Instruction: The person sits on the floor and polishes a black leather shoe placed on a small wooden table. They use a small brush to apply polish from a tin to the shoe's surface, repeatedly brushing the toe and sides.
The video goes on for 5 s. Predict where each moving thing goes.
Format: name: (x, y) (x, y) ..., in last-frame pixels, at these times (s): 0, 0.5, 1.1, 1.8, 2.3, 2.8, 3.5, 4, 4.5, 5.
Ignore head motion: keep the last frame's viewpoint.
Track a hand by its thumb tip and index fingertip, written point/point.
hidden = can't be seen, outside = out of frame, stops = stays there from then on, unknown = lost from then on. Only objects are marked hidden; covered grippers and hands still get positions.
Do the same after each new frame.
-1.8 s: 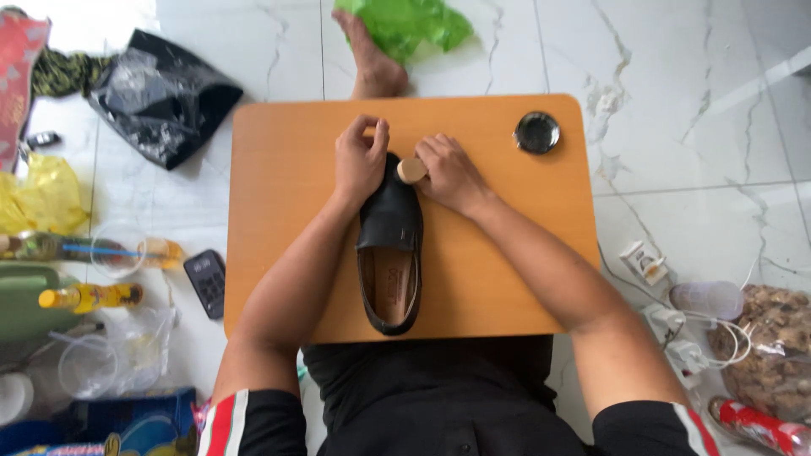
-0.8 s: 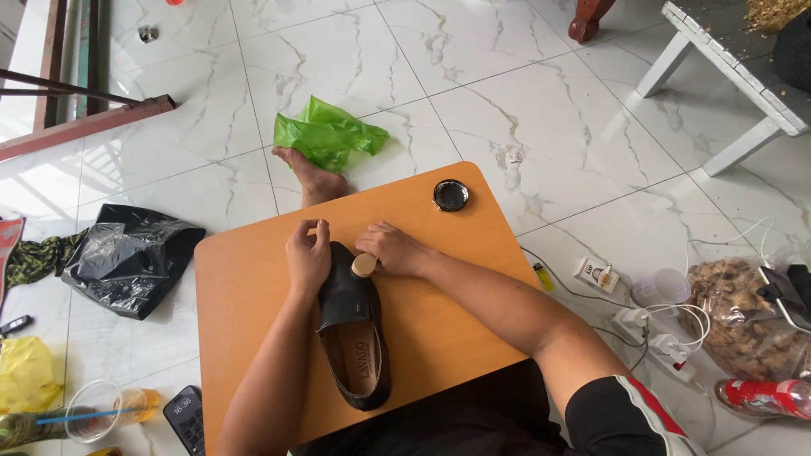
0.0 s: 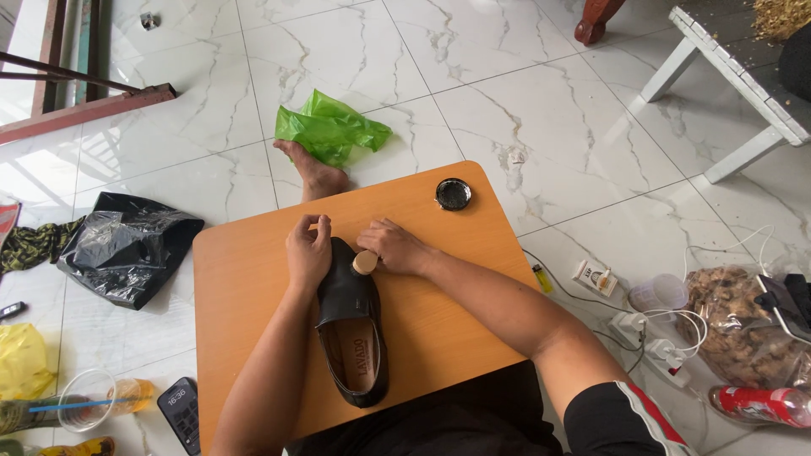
small round wooden polish brush: (365, 262) (365, 260) (359, 220) (357, 249) (357, 257) (353, 256) (365, 324) (366, 305) (346, 284) (352, 270)
right hand: (365, 261)/(369, 252) (364, 256)/(368, 248) (368, 236)/(367, 221) (355, 241)/(369, 248) (355, 251)/(368, 247) (355, 249)/(368, 249) (361, 309)/(373, 303) (365, 280)/(375, 286) (352, 264)/(372, 274) (357, 254)/(375, 264)

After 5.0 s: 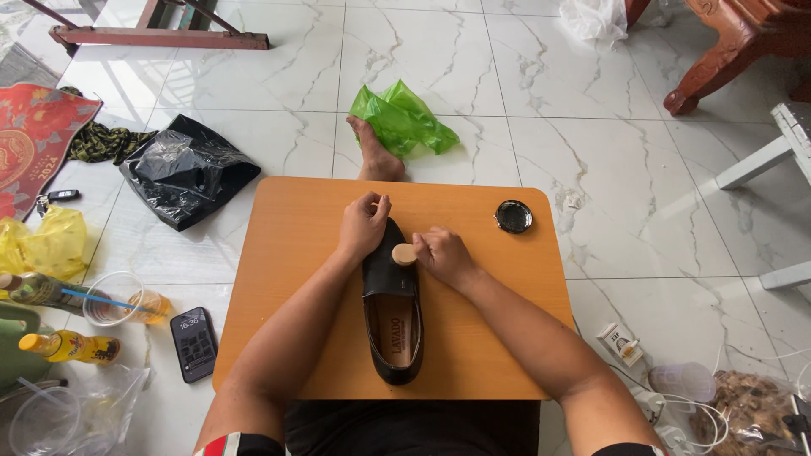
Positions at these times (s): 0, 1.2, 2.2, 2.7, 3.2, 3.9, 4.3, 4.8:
small round wooden polish brush: (404, 255) (419, 240) (408, 236) (398, 238) (399, 241) (400, 246) (398, 238) (399, 247)
left hand: (385, 199)/(386, 209) (384, 199)/(386, 211) (383, 204)/(384, 212) (380, 204)/(381, 213) (384, 202)/(387, 223) stops
right hand: (414, 241)/(426, 256) (428, 227)/(439, 245) (415, 226)/(416, 232) (405, 231)/(406, 236) (402, 230)/(404, 241) (403, 233)/(408, 248) (402, 230)/(408, 236) (401, 235)/(408, 240)

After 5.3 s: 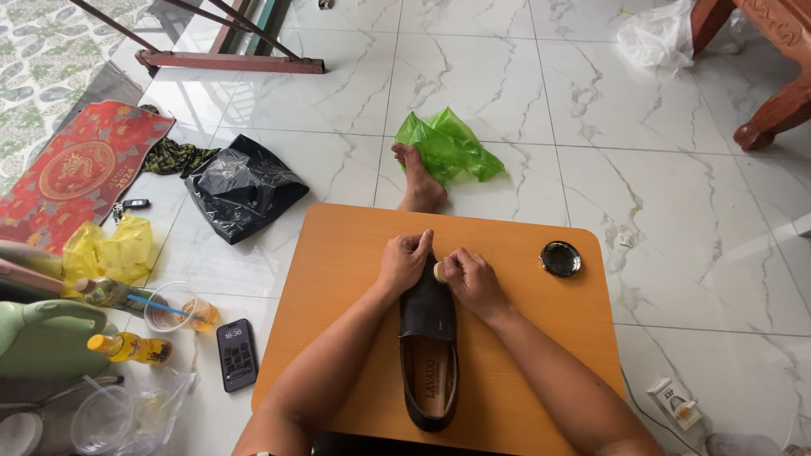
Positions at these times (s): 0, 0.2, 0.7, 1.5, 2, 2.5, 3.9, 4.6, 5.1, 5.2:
small round wooden polish brush: (441, 271) (435, 276) (444, 269) (437, 288) (434, 296) (432, 285) (441, 310) (436, 329) (438, 325) (441, 298)
black leather loafer: (428, 341) (428, 337) (432, 339) (418, 337) (413, 334) (420, 335) (417, 341) stops
left hand: (430, 232)/(428, 259) (429, 229)/(428, 256) (433, 230)/(434, 254) (415, 228)/(412, 254) (420, 232)/(415, 258) (426, 229)/(422, 253) (427, 237)/(422, 260) stops
right hand: (443, 265)/(450, 269) (437, 269)/(445, 272) (446, 263)/(454, 269) (436, 271)/(443, 280) (430, 285)/(442, 290) (430, 278)/(440, 283) (444, 300)/(456, 308) (435, 314)/(457, 320) (438, 313)/(456, 321) (444, 290)/(454, 300)

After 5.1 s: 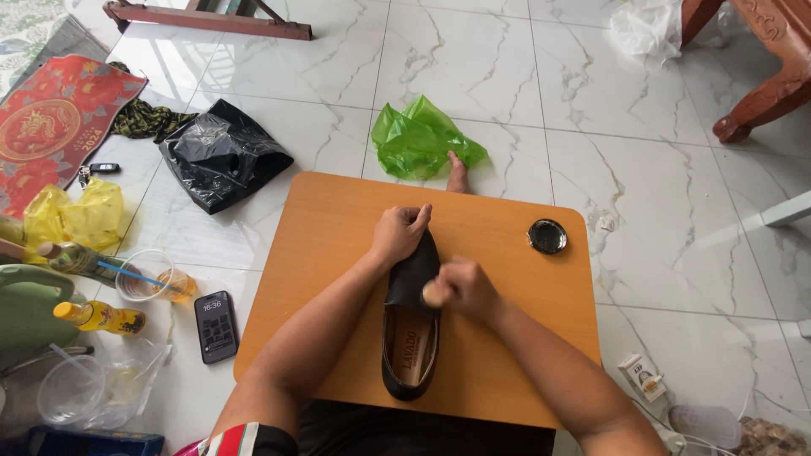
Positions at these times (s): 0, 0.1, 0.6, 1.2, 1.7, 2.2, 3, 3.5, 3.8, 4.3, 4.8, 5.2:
small round wooden polish brush: (433, 294) (437, 268) (441, 266) (440, 270) (439, 283) (440, 278) (437, 272) (425, 302) (428, 282) (418, 300) stops
right hand: (435, 282)/(451, 291) (441, 260)/(450, 271) (446, 252)/(455, 265) (446, 257)/(456, 269) (437, 277)/(458, 282) (440, 273)/(456, 277) (442, 262)/(446, 262) (429, 290)/(436, 286) (431, 273)/(444, 268) (421, 293)/(433, 287) stops

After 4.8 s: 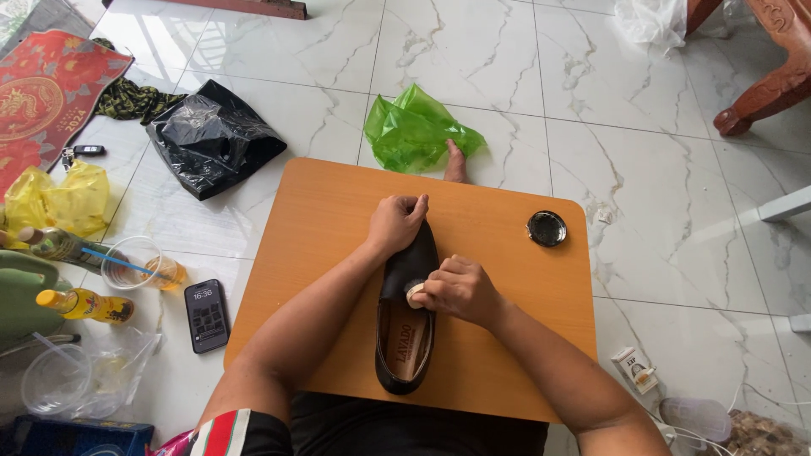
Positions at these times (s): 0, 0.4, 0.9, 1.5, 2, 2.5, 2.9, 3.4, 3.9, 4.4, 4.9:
small round wooden polish brush: (416, 295) (422, 294) (427, 282) (423, 275) (417, 298) (411, 309) (414, 288) (417, 283) (428, 262) (417, 285) (419, 284)
right hand: (416, 291)/(429, 287) (420, 290)/(430, 286) (423, 279)/(433, 275) (420, 271)/(435, 262) (416, 295)/(422, 283) (412, 310)/(416, 297) (414, 292)/(419, 281) (418, 289)/(423, 277) (421, 274)/(430, 264) (416, 287)/(423, 276) (417, 290)/(424, 279)

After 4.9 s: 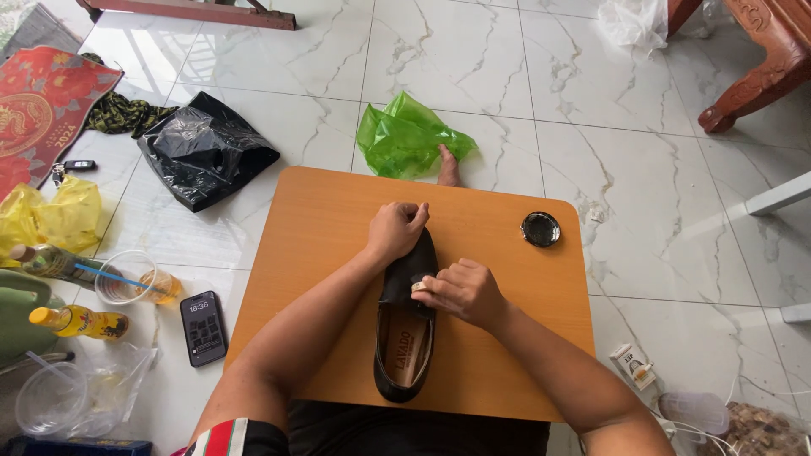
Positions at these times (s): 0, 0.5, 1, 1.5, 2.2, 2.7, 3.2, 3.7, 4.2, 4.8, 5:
small round wooden polish brush: (419, 286) (419, 290) (424, 287) (424, 286) (425, 285) (422, 281) (417, 306) (428, 273) (424, 296) (422, 290) (424, 274)
right hand: (418, 292)/(424, 282) (418, 297)/(424, 286) (422, 292)/(428, 284) (422, 293)/(430, 284) (421, 296)/(428, 286) (420, 295)/(425, 284) (418, 310)/(423, 297) (425, 286)/(431, 274) (422, 304)/(430, 290) (424, 299)/(430, 286) (422, 284)/(429, 276)

